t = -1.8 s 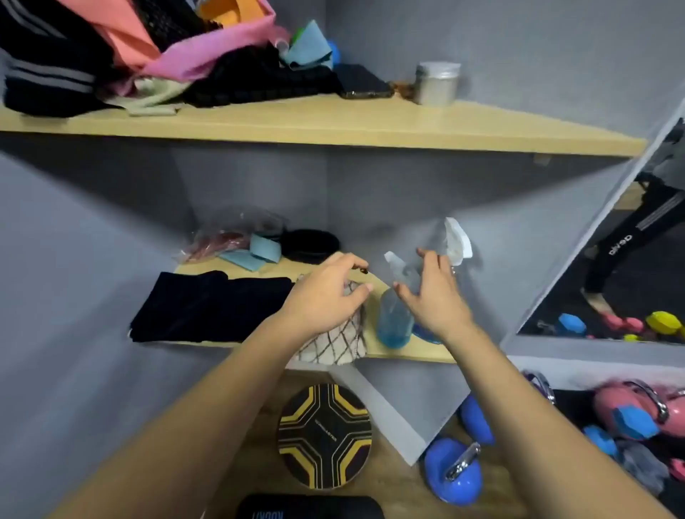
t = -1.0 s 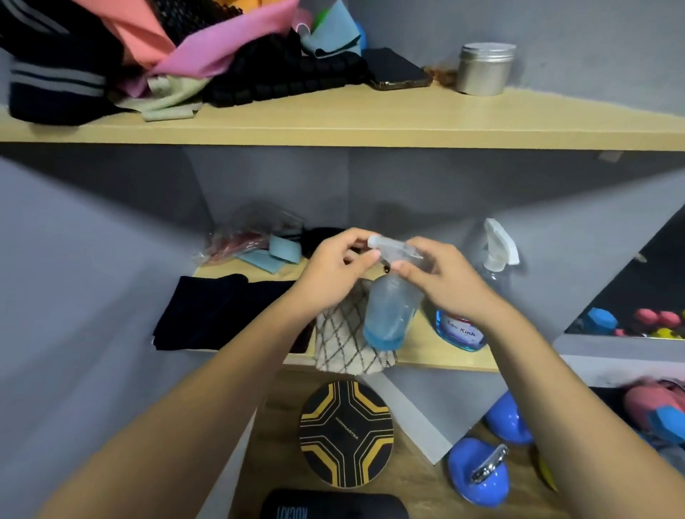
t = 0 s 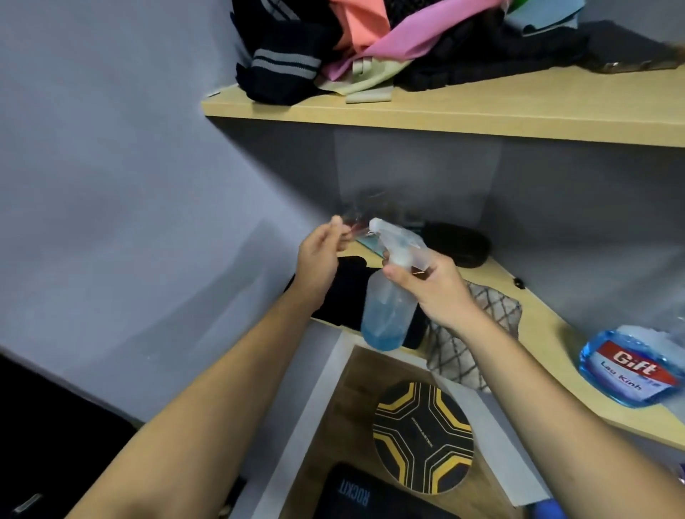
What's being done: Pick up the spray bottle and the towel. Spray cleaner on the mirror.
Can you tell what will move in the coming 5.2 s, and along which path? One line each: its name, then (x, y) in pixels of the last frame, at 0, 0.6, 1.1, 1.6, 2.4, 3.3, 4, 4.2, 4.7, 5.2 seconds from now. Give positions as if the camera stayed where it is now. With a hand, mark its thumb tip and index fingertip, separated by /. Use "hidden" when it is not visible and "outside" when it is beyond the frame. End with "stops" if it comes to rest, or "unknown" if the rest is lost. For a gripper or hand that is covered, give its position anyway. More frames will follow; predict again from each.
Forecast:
clear spray bottle with blue liquid: (392, 292) (411, 301) (403, 307) (385, 409) outside outside hidden hidden hidden hidden
black towel: (334, 289) (323, 282) (314, 285) (278, 376) outside outside hidden hidden hidden hidden
left hand: (338, 224)/(350, 236) (317, 301)/(312, 312) (294, 285)/(285, 278) (255, 325)/(243, 322) outside outside unknown
right hand: (384, 268)/(384, 259) (406, 287)/(402, 268) (392, 277)/(387, 253) (345, 364)/(349, 356) outside outside unknown

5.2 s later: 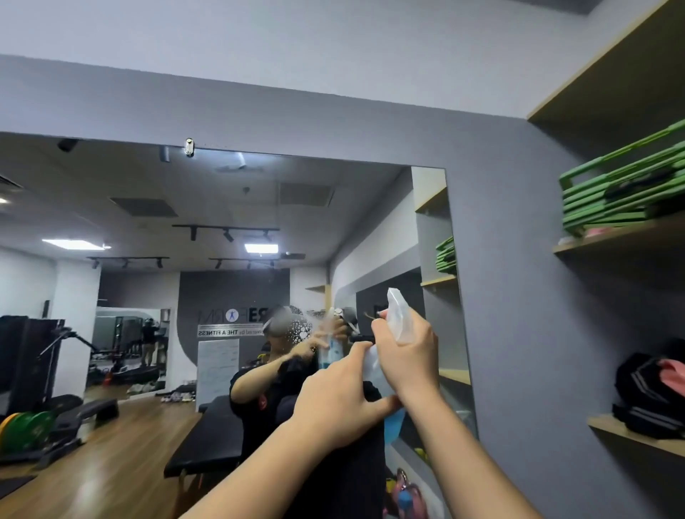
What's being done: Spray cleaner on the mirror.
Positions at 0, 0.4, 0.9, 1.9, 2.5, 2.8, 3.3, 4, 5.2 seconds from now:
clear spray bottle with blue liquid: (386, 375) (406, 350) (382, 361) (200, 379) (15, 401) outside outside outside outside
black towel: (345, 476) (360, 443) (343, 447) (97, 490) outside outside outside outside outside
left hand: (406, 396)/(376, 349) (429, 369)/(393, 330) (403, 372)/(371, 326) (221, 394)/(190, 345) (55, 416)/(34, 347) (21, 430)/(13, 351) outside outside outside
right hand: (379, 320)/(381, 326) (403, 298)/(407, 314) (368, 306)/(368, 307) (191, 313)/(194, 327) (11, 321)/(32, 341) outside outside outside outside

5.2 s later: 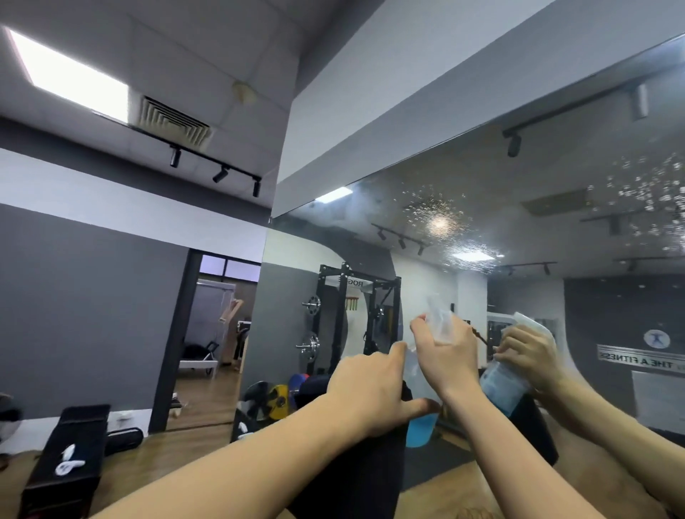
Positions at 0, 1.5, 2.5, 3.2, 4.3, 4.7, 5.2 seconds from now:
clear spray bottle with blue liquid: (423, 383) (256, 346) (242, 410) (207, 425) outside outside outside
black towel: (355, 471) (217, 389) (191, 452) (171, 469) outside outside outside
left hand: (438, 397)/(400, 346) (259, 354)/(254, 330) (240, 422)/(239, 399) (206, 441)/(231, 407) outside/(264, 500) outside outside
right hand: (418, 321)/(419, 338) (258, 313)/(257, 322) (252, 376)/(247, 382) (225, 390)/(220, 394) (257, 471)/(251, 478) outside outside

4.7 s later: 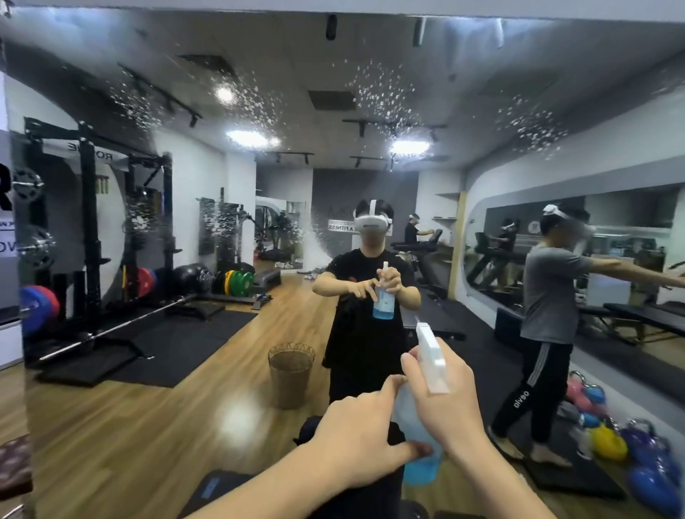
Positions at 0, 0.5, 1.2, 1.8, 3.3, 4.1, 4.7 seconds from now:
clear spray bottle with blue liquid: (420, 415) (469, 431) (600, 455) outside outside outside outside
black towel: (364, 495) (394, 498) outside outside outside outside outside
left hand: (438, 440)/(411, 374) (483, 460)/(462, 386) (615, 491)/(572, 409) outside/(683, 416) outside outside outside
right hand: (407, 357)/(409, 364) (463, 367)/(466, 378) (584, 388)/(588, 397) outside outside outside outside

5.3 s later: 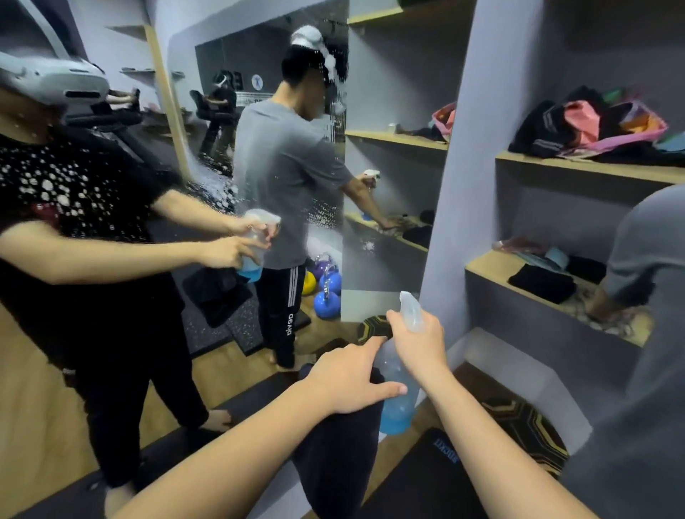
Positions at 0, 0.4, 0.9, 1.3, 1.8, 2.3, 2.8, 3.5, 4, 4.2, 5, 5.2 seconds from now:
clear spray bottle with blue liquid: (398, 372) (416, 384) (422, 394) (410, 416) (384, 437) (356, 452) (320, 475) outside outside outside outside hidden
black towel: (337, 449) (359, 459) (368, 468) (355, 483) (333, 513) outside outside outside outside outside hidden hidden
left hand: (404, 383)/(385, 337) (424, 397)/(400, 355) (426, 405)/(404, 371) (411, 423)/(388, 394) (385, 445)/(362, 413) (360, 463)/(330, 433) (323, 486)/(289, 457) outside outside outside outside unknown
right hand: (392, 310)/(395, 319) (405, 330)/(407, 336) (409, 341)/(412, 350) (394, 362)/(402, 369) (364, 385)/(371, 387) (329, 400)/(339, 413) (287, 424)/(302, 437) outside outside outside unknown

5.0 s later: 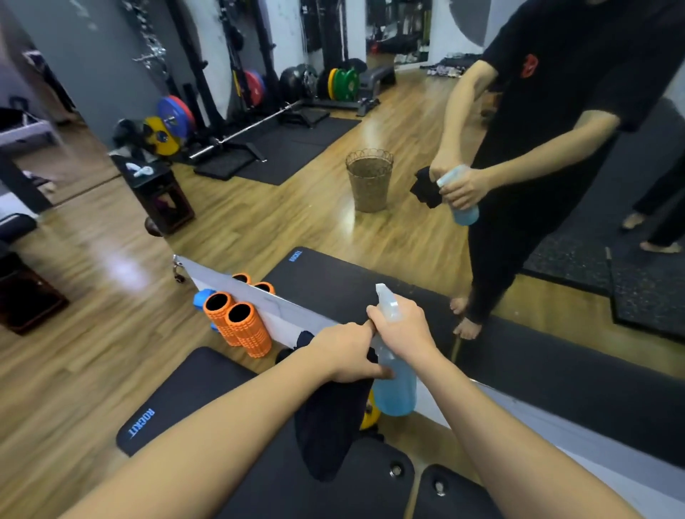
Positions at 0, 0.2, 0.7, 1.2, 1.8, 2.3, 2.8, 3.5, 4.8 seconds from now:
clear spray bottle with blue liquid: (393, 358) (373, 344) (306, 311) (217, 278) (161, 253) (180, 243) (214, 232) (280, 231) outside
black towel: (330, 415) (316, 405) (253, 366) (165, 327) (119, 309) (142, 300) (180, 284) (235, 285) outside
left hand: (394, 372)/(373, 333) (373, 356)/(352, 319) (306, 321)/(288, 295) (217, 286)/(203, 267) (163, 264)/(158, 236) (183, 256)/(181, 230) (223, 246)/(222, 213) (284, 249)/(286, 224) outside
right hand: (373, 308)/(380, 320) (351, 296)/(359, 308) (283, 271)/(290, 277) (197, 241)/(207, 249) (146, 219)/(154, 228) (171, 202)/(180, 214) (200, 191)/(210, 198) (262, 204)/(287, 190) outside

